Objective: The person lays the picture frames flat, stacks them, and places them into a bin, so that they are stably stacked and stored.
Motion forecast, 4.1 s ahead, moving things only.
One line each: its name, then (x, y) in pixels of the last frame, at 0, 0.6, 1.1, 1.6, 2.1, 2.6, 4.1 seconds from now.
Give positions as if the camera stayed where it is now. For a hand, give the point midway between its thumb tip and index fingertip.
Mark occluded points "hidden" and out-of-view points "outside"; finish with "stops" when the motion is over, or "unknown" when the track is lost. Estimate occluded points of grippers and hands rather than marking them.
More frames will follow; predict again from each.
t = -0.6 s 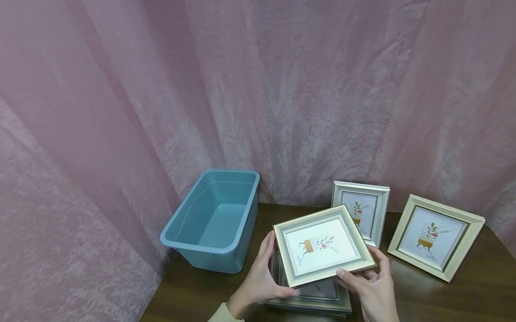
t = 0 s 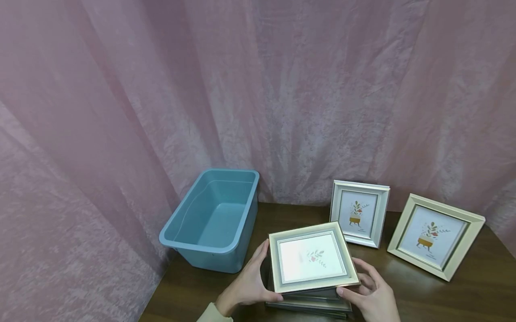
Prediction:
cream picture frame with silver inner trim: (312, 259) (310, 266) (307, 271) stops
right hand: (339, 272) (338, 282) (336, 287) (337, 289) (338, 289) (347, 272) (377, 196)

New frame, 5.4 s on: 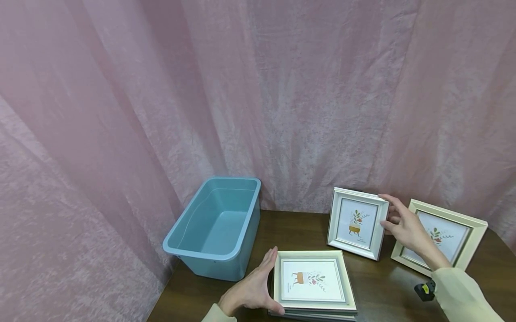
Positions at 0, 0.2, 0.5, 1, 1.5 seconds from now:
white picture frame: (357, 223) (357, 223) (358, 222) (360, 211) (360, 210)
right hand: (376, 208) (377, 210) (380, 210) (385, 205) (391, 211)

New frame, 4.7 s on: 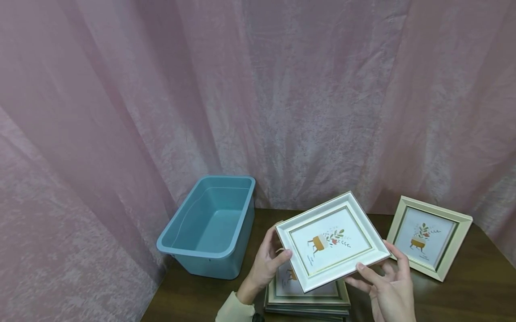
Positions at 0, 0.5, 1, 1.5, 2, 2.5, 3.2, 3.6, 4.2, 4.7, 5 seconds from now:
white picture frame: (331, 241) (330, 242) (330, 243) (328, 246) (326, 249) (322, 255) (316, 264) (313, 267) (310, 270) stops
left hand: (286, 234) (285, 234) (284, 235) (282, 239) (283, 250) (279, 259) (278, 264) (274, 267) stops
right hand: (366, 251) (366, 253) (364, 254) (362, 258) (358, 262) (351, 269) (343, 277) (341, 282) (338, 286) stops

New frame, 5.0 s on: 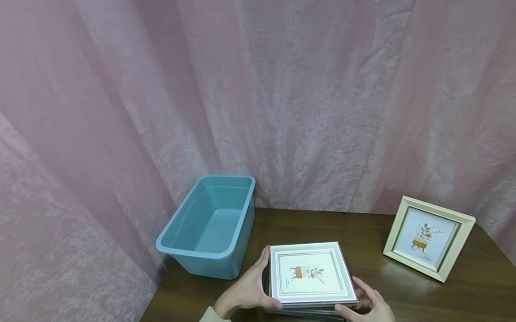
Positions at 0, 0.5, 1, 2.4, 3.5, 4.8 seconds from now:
cream picture frame: (427, 238) (427, 238) (427, 238) (428, 238) (424, 237) (404, 224)
right hand: (342, 288) (396, 269) (455, 249) (455, 219) (450, 226) (441, 221)

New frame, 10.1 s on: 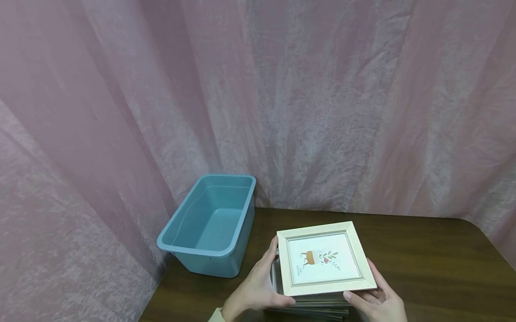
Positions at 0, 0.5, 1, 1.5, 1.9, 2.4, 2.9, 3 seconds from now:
cream picture frame: (323, 259) (317, 262) (313, 265) stops
left hand: (283, 264) (279, 265) (278, 266) (279, 268) (280, 270) (226, 246) (177, 247) (180, 248)
right hand: (354, 275) (345, 280) stops

